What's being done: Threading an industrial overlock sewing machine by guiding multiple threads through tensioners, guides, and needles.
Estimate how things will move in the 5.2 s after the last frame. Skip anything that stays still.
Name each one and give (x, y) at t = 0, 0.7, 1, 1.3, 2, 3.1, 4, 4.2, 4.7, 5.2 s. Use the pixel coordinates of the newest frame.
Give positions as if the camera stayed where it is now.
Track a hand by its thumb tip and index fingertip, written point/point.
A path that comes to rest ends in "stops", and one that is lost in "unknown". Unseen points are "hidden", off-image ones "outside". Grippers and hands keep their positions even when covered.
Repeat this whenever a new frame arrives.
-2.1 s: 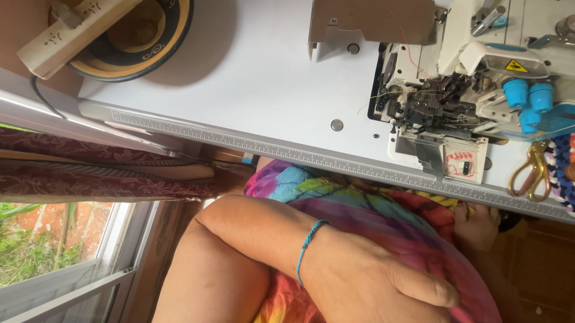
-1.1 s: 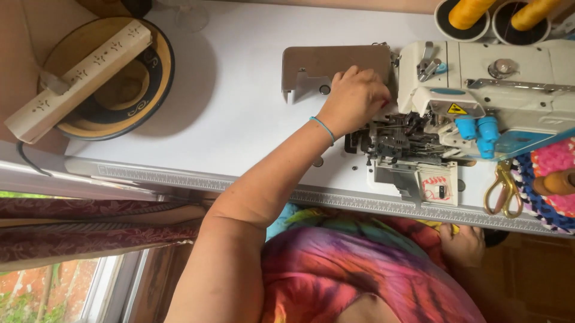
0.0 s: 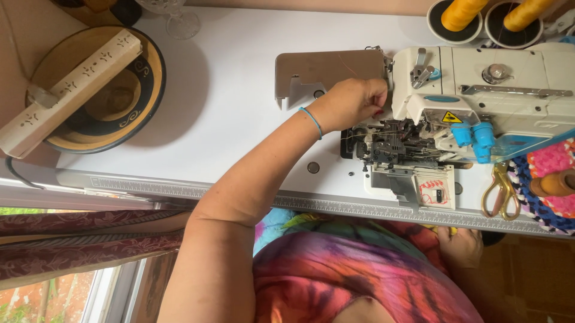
thin red thread: (376, 104) hidden hidden hidden hidden hidden (371, 89) (371, 88) (370, 77) (285, 30)
left hand: (375, 109)/(375, 108) (342, 141)/(347, 144) (350, 151)/(349, 156) (351, 153)/(353, 156) (344, 154)/(347, 152) (385, 92)/(378, 98) (381, 86)/(373, 94) (381, 85)/(373, 94) (376, 78)/(369, 84) outside
right hand: (445, 227)/(454, 221) (446, 226)/(456, 221) (442, 229)/(449, 248) (427, 210)/(437, 228) (378, 171)/(375, 168) (449, 205)/(441, 197) (473, 130)/(472, 115) (471, 128)/(474, 115) (471, 120)/(473, 114) (469, 119)/(475, 111)

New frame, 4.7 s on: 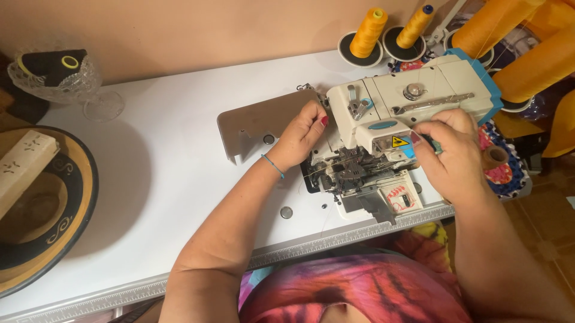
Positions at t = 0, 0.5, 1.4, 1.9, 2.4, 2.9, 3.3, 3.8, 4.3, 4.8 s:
thin red thread: (323, 126) (226, 99) (327, 149) (330, 143) (336, 141) (283, 108) (288, 107) (339, 149) (342, 139) (241, 105)
left hand: (323, 119)/(318, 126) (146, 83)/(149, 74) (322, 159)/(322, 154) (324, 147)/(319, 145) (336, 143)/(319, 145) (244, 86)/(236, 91) (288, 105)/(276, 82) (334, 149)/(334, 148) (341, 142)/(320, 145) (177, 72)/(177, 82)
right hand: (416, 137)/(415, 130) (414, 135)/(416, 127) (398, 153)/(415, 135) (402, 142)/(412, 136) stops

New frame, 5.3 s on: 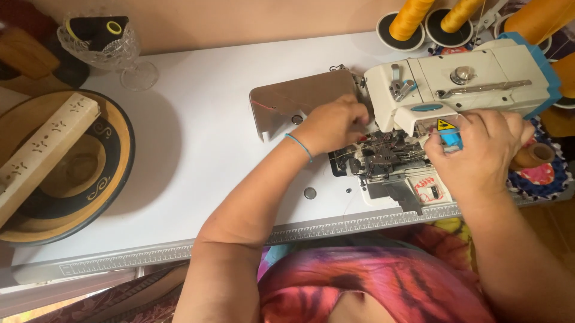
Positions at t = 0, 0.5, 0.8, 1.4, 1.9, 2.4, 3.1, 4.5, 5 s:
left hand: (360, 136)/(363, 124) (365, 141)/(360, 136) (364, 128)/(365, 128) (370, 126)/(353, 131) (371, 127)/(355, 131) (373, 131)/(364, 132) (380, 142)/(385, 137) (383, 142)/(381, 143) (383, 145)/(382, 145)
right hand: (440, 128)/(456, 126) (440, 128)/(456, 127) (441, 128)/(456, 127) (441, 127)/(457, 126) (436, 138)/(447, 140) (401, 154)/(395, 136) (402, 155)/(393, 143) (422, 169)/(412, 157) (394, 144)/(388, 137)

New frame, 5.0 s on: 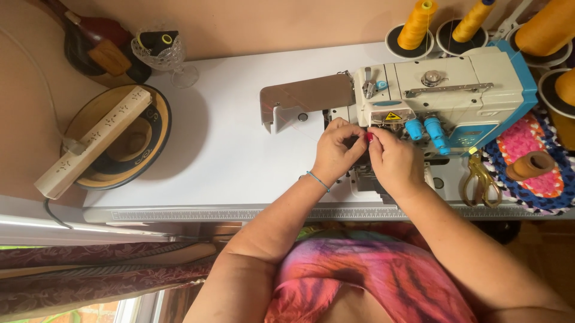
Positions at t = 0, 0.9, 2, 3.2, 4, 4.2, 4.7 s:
left hand: (364, 138)/(363, 138) (361, 132)/(360, 134) (362, 131)/(358, 144) (361, 151)/(363, 150) (360, 142)/(363, 137) (363, 131)/(365, 133) (362, 133)/(367, 133)
right hand: (374, 138)/(371, 132) (373, 133)/(370, 135) (409, 138)/(419, 120) (402, 143)/(411, 132) (372, 138)/(368, 137) (374, 140)/(371, 140) (373, 147)/(373, 149)

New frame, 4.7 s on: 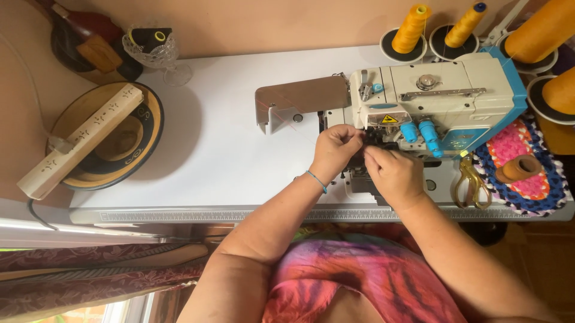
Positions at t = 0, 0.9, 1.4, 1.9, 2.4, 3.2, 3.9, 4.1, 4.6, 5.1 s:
thin yellow thread: (365, 141) (364, 141) (374, 157) (375, 151) (368, 154) (371, 153) (370, 150) (370, 148) stops
left hand: (358, 138)/(363, 137) (356, 145)/(359, 142) (353, 152)/(360, 143) (355, 132)/(346, 134) (349, 124)/(339, 132) (353, 139)/(350, 127) (356, 135)/(346, 138) (357, 136)/(349, 139) stops
right hand: (370, 152)/(369, 154) (371, 144)/(367, 142) (377, 176)/(376, 170) (380, 171)/(377, 170) (376, 169)/(373, 165) (376, 165)/(375, 166) (371, 162)/(381, 166) (369, 160)/(378, 167) stops

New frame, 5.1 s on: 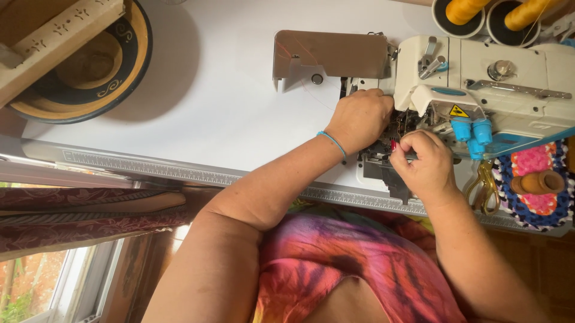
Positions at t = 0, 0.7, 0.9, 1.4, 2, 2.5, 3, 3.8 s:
left hand: (386, 110)/(380, 116) (387, 106)/(379, 110) (388, 105)/(380, 110) (387, 105)/(380, 110) (388, 110)/(368, 116) (384, 111)/(387, 104) (390, 114)/(384, 113) (398, 117)/(373, 118)

